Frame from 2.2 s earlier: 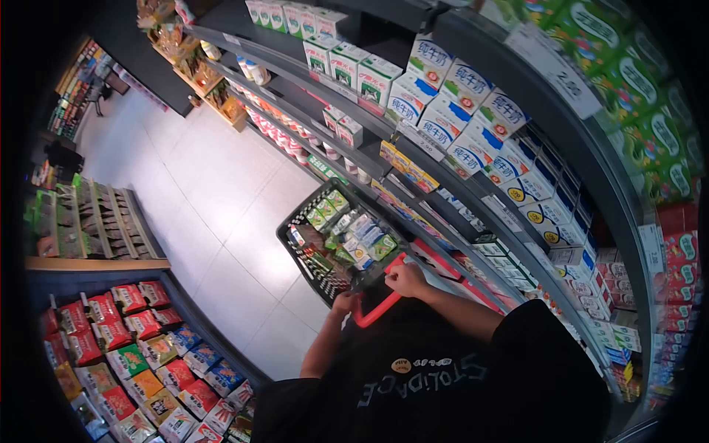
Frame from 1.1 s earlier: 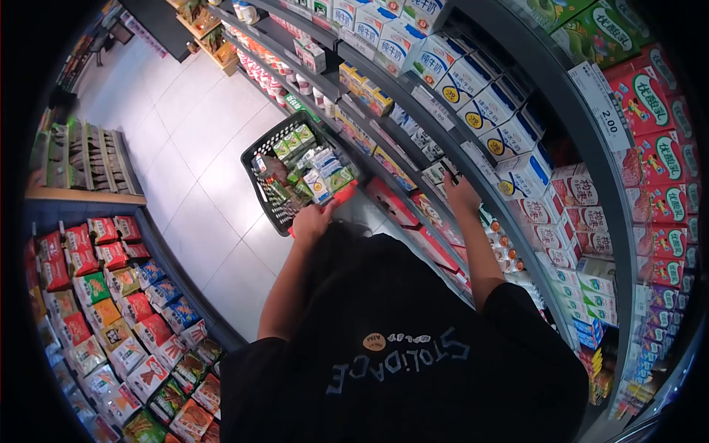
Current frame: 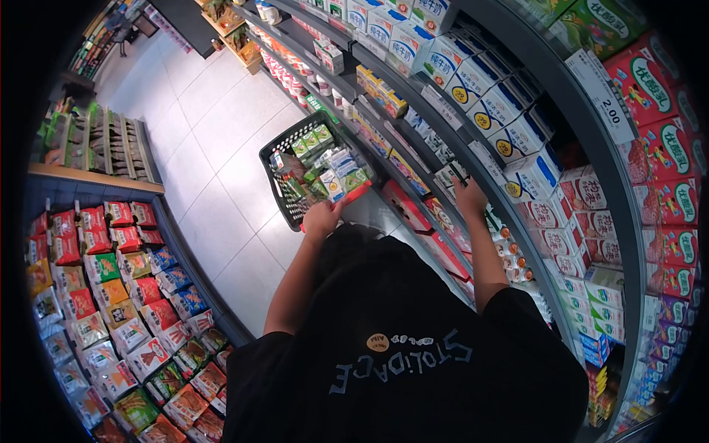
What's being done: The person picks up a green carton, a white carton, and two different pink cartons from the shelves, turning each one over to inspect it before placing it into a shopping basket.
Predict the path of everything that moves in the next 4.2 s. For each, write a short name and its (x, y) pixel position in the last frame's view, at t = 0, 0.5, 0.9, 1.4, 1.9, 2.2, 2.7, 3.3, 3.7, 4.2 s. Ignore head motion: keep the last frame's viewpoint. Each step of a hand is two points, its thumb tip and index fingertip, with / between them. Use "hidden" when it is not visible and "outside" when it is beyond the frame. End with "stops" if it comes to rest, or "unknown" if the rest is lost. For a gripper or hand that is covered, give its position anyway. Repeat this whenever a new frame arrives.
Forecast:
black shopping basket with red handle: (316, 171) (318, 170) (320, 169) (325, 165) stops
dark green and white milk carton: (451, 175) (448, 172) (439, 170) (419, 200) (434, 191) (410, 175) (405, 174) (404, 180) (411, 190) (412, 190)
right hand: (453, 179)/(468, 172) (448, 177)/(459, 164) (440, 179)/(450, 160) (447, 156)/(418, 152) (452, 132)/(419, 133) (430, 125)/(428, 122) (440, 119)/(425, 113) (423, 140)/(416, 122) (426, 151)/(421, 136) (444, 158)/(421, 144)

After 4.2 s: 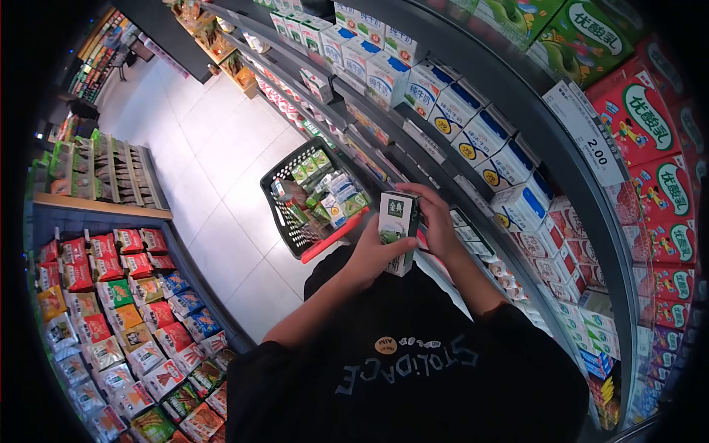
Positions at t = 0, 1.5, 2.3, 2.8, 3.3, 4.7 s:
black shopping basket with red handle: (316, 198) (294, 173) (299, 171) (302, 170) (298, 170) (318, 213)
dark green and white milk carton: (397, 230) (315, 237) (321, 224) (324, 226) (338, 232) (338, 232)
left hand: (414, 241)/(402, 213) (314, 231)/(307, 237) (323, 221)/(312, 222) (328, 222)/(322, 228) (329, 233)/(326, 237) (331, 257)/(337, 268)
right hand: (424, 200)/(401, 186) (329, 215)/(337, 213) (332, 213)/(335, 210) (333, 213)/(335, 209) (335, 213)/(340, 213) (348, 240)/(358, 242)

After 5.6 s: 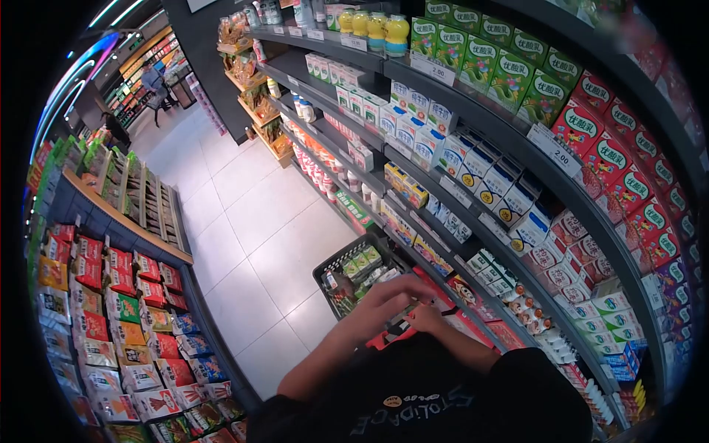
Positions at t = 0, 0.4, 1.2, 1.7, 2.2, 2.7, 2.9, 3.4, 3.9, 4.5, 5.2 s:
black shopping basket with red handle: (361, 281) (369, 290) (364, 283) (362, 284) (363, 283) (360, 283) (361, 279) (354, 272) (346, 262) (342, 257) (342, 253)
right hand: (406, 320)/(415, 317) (406, 317)/(413, 317) (407, 314)/(412, 314) (404, 313)/(410, 314) (404, 312)/(411, 314) (399, 309)/(408, 312) (397, 306)/(404, 309) (390, 295)/(396, 298) (384, 285)/(390, 288) (380, 276)/(387, 279) (378, 271)/(384, 274)

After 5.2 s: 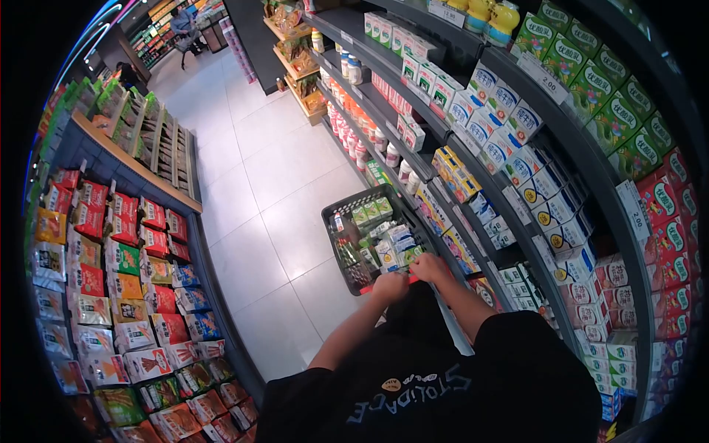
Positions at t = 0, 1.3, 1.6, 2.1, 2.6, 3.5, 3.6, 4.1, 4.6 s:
black shopping basket with red handle: (377, 238) (372, 240) (372, 241) (376, 235) (376, 214) (375, 195) (377, 195) (371, 193) (367, 202)
left hand: (404, 283)/(401, 284) (404, 284)/(401, 283) (404, 284)/(401, 283) (404, 279)/(400, 275) (397, 259)/(392, 256) (390, 248)/(384, 248) (391, 247)/(384, 248) (397, 238)/(389, 246) (374, 231)/(374, 243)
right hand: (412, 265)/(417, 267) (411, 264)/(417, 268) (411, 264)/(416, 268) (408, 257)/(413, 260) (398, 239)/(406, 242) (387, 233)/(402, 241) (386, 233)/(402, 242) (389, 232)/(397, 237) (434, 173)/(440, 169)

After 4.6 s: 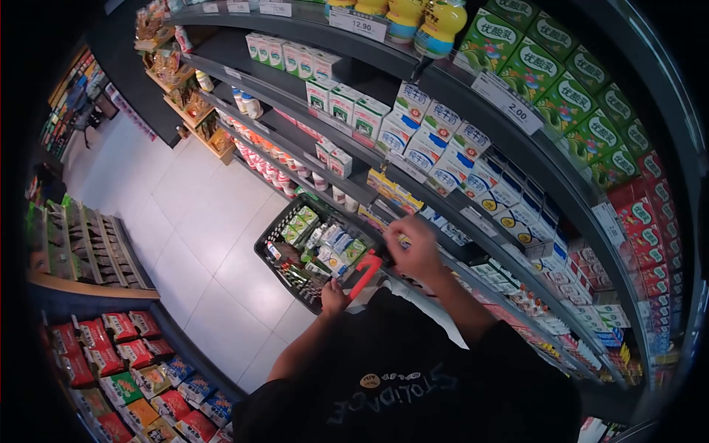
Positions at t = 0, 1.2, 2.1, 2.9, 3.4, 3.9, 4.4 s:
white and blue milk carton: (450, 173) (448, 172) (460, 185) (391, 265) (382, 271) (369, 273) (369, 258)
left hand: (336, 278)/(340, 288) (342, 279)/(342, 289) (340, 278)/(342, 287) (382, 293)/(377, 296) (372, 292)/(369, 298) (362, 282)/(358, 299) (349, 270)/(354, 263)
right hand: (389, 235)/(394, 228) (450, 184)/(471, 165) (488, 177)/(489, 157) (392, 222)/(360, 226) (384, 226)/(353, 233) (374, 229)/(347, 235) (368, 227)/(357, 220)

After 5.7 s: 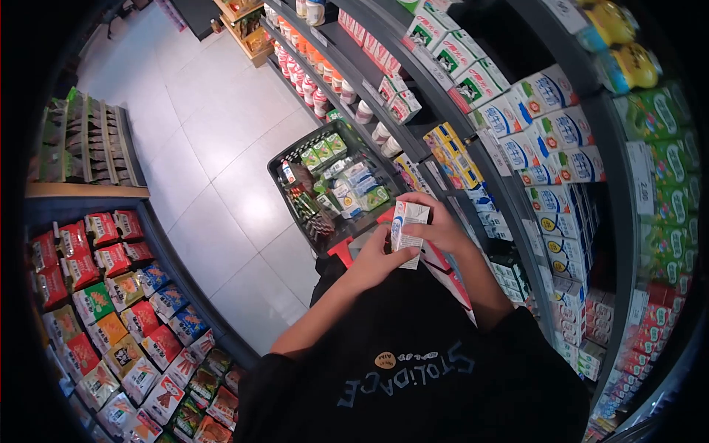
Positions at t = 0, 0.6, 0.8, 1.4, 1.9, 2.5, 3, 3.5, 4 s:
white and blue milk carton: (408, 233) (330, 213) (332, 206) (331, 172) (331, 172) (326, 173) (334, 182) (337, 188) (337, 188)
left hand: (417, 250)/(405, 232) (340, 217)/(332, 222) (339, 212)/(326, 213) (335, 179)/(325, 175) (337, 179)/(324, 174) (334, 170)/(319, 175) (345, 182)/(329, 189) (349, 197)/(338, 203) (359, 231)/(349, 235)
right hand: (404, 229)/(399, 202) (381, 187)/(393, 173) (383, 182)/(393, 178) stops

